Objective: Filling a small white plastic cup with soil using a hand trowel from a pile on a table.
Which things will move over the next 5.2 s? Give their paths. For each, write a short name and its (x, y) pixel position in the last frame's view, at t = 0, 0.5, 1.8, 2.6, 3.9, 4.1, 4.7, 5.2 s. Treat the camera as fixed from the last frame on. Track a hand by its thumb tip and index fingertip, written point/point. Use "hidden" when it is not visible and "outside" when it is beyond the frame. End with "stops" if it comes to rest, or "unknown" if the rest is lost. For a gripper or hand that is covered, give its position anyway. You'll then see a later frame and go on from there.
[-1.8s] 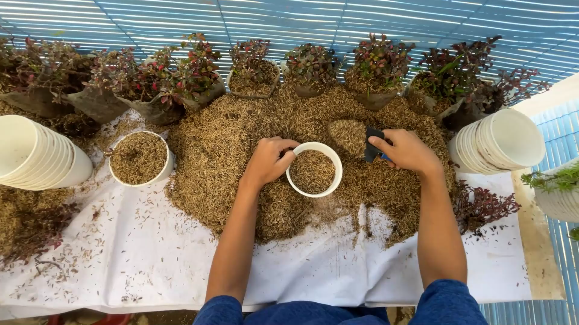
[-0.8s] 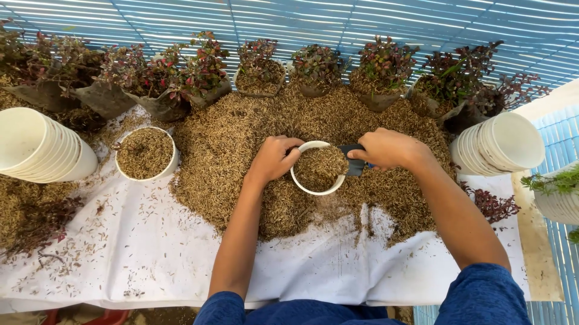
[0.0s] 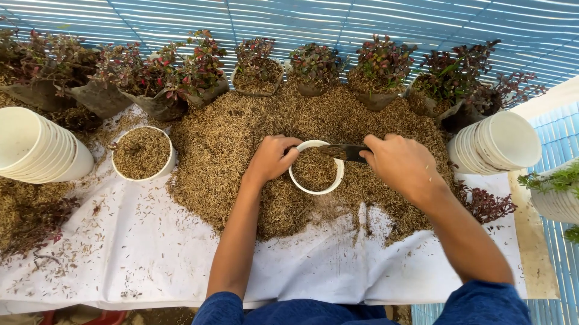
hand trowel with black blade and blue handle: (356, 153) (352, 140) (333, 150) (343, 148) (331, 151) (337, 150) (346, 150) (349, 145)
right hand: (364, 154)/(371, 154) (337, 139)/(336, 148) (324, 152)/(317, 146) (334, 148)/(326, 141) (321, 155)/(319, 160) (328, 152)/(327, 157) (340, 152)/(338, 152) (342, 143)/(338, 146)

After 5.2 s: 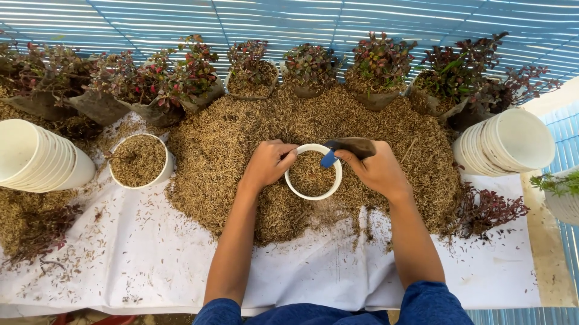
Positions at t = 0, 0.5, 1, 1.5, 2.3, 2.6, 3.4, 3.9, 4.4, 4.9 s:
hand trowel with black blade and blue handle: (344, 150) (335, 150) (336, 158) (339, 167) (344, 149) (338, 148) (343, 152) (408, 152) (393, 142) (368, 137)
right hand: (337, 148)/(333, 151) (326, 153)/(322, 153) (328, 158)/(323, 153) (332, 170)/(328, 165) (335, 149)/(333, 145) (330, 145)/(326, 142) (333, 154)/(328, 151) (410, 149)/(414, 156) (399, 138)/(405, 131) (374, 129)/(379, 131)

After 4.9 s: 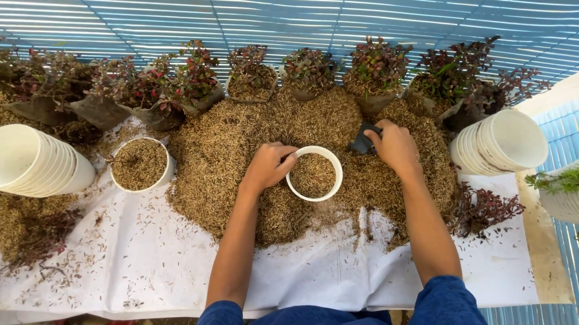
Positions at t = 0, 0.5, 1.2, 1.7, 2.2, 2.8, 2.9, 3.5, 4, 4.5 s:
hand trowel with black blade and blue handle: (366, 138) (375, 139) (349, 163) (351, 165) (363, 169) (361, 162) (365, 144) (323, 140) (344, 147) (342, 161)
right hand: (372, 130)/(377, 132) (376, 132)/(381, 133) (345, 157)/(350, 154) (349, 161)/(355, 158) (362, 163)/(370, 156) (369, 160)/(369, 169) (370, 145)/(368, 157) (321, 139)/(315, 136) (327, 146)/(322, 138) (326, 160)/(337, 164)

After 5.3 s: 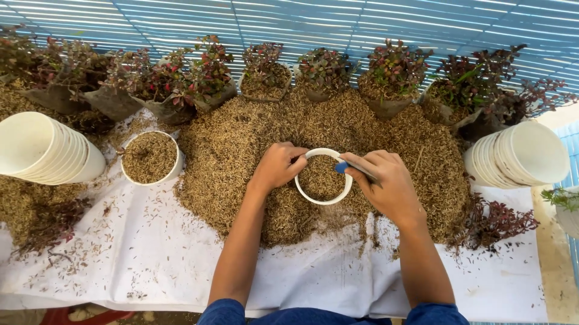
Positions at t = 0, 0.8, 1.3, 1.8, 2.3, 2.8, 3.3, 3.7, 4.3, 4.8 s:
hand trowel with black blade and blue handle: (354, 169) (340, 177) (357, 161) (360, 166) (350, 166) (338, 169) (351, 164) (357, 163) (358, 161) (341, 167)
right hand: (345, 170)/(347, 162) (326, 179)/(324, 173) (342, 156)/(347, 164) (344, 161)/(352, 178) (337, 166)/(339, 157) (326, 168)/(323, 158) (341, 164)/(340, 154) (344, 165)/(364, 185) (344, 150)/(339, 168) (325, 163)/(322, 168)

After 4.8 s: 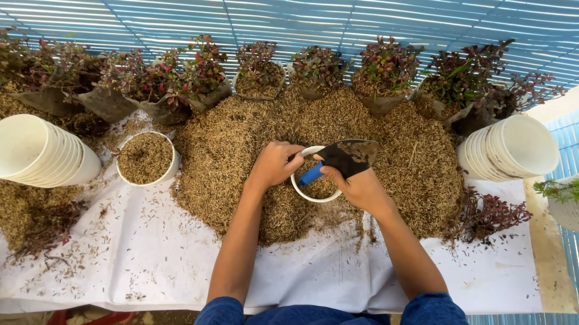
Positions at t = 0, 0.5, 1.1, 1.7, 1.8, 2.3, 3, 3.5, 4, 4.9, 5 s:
hand trowel with black blade and blue handle: (336, 162) (350, 155) (343, 165) (354, 165) (350, 169) (341, 164) (351, 167) (347, 171) (350, 158) (343, 182) (345, 182)
right hand: (319, 159)/(317, 165) (336, 158)/(333, 156) (330, 169)/(335, 173) (341, 162)/(349, 173) (335, 166)/(347, 176) (333, 164)/(328, 151) (343, 164)/(346, 170) (335, 170)/(349, 180) (339, 154)/(345, 159) (331, 182)/(336, 185) (331, 181)/(333, 182)

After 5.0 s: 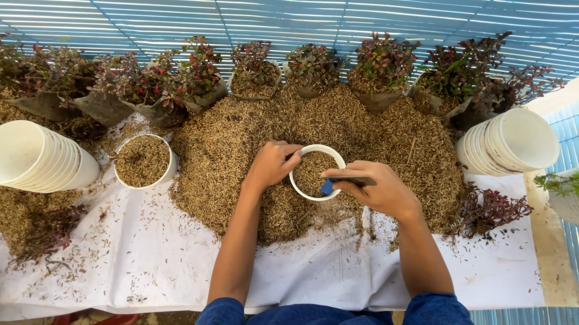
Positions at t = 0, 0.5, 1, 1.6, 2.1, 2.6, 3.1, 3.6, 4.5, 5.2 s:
hand trowel with black blade and blue handle: (342, 181) (350, 167) (339, 166) (347, 155) (405, 135) (400, 129) (381, 139) (371, 131) (355, 161) (365, 157)
right hand: (328, 180)/(330, 181) (340, 166)/(333, 155) (330, 170)/(328, 172) (334, 156)/(330, 154) (399, 137)/(400, 149) (399, 129)/(409, 130) (379, 137)/(392, 143) (366, 127)/(377, 141) (345, 157)/(363, 162) (360, 155)/(377, 145)

